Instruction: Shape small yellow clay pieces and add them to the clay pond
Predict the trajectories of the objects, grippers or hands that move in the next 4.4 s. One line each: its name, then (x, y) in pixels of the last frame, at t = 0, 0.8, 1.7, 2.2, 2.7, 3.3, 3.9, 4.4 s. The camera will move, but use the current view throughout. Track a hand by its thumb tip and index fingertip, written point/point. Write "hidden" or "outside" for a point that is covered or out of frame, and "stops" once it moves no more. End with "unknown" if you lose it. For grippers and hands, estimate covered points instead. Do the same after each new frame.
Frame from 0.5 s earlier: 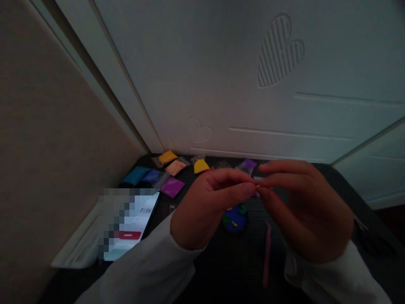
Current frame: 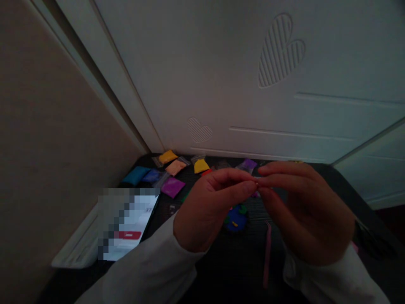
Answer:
pink plastic tweezers: (267, 254) (267, 254) (267, 254) (254, 249) (231, 212) (233, 218) (233, 211) hidden
tiny yellow clay piece: (256, 183) hidden hidden (233, 240) (234, 244) (238, 251) (238, 246) (231, 214)
left hand: (256, 184)/(258, 181) (247, 178)/(250, 172) (225, 200)/(229, 200) (233, 239)/(235, 240) (235, 245)/(237, 246) (239, 251)/(241, 255) (239, 245)/(240, 248) (232, 215)/(234, 218)
right hand: (262, 196)/(260, 184) (259, 195)/(252, 174) (290, 237)/(271, 223) (280, 248)/(269, 243) (265, 222)/(262, 209) (259, 216)/(256, 227) (265, 207)/(259, 212) unknown

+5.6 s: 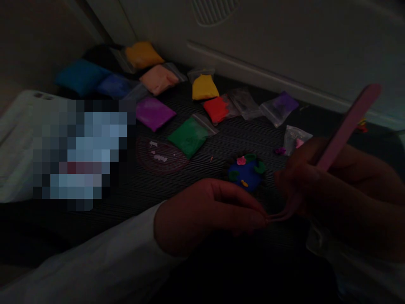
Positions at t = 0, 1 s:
right hand: (302, 177)/(300, 183) (292, 175)/(286, 176)

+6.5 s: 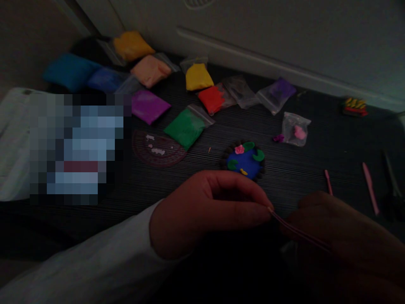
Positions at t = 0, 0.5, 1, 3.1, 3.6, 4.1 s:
blue clay pond with lily pads: (244, 164) (244, 164) (244, 164) (255, 169) (268, 178) (269, 180)
tiny yellow clay piece: (270, 209) (283, 204) (295, 198) hidden (348, 234) (349, 226)
left hand: (270, 218)/(274, 219) (257, 196)/(266, 191) (224, 150)/(224, 134) (245, 149)/(235, 123) (266, 138)/(257, 147) (268, 144)/(262, 151)

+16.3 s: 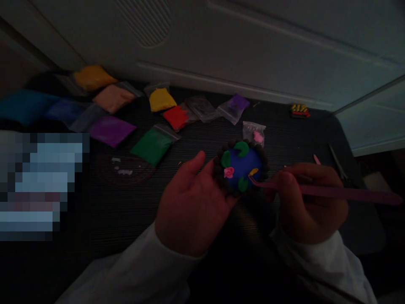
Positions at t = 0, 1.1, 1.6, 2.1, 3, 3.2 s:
pink plastic tweezers: (327, 192) (323, 188) (324, 188) (325, 188) (319, 181) (317, 180)

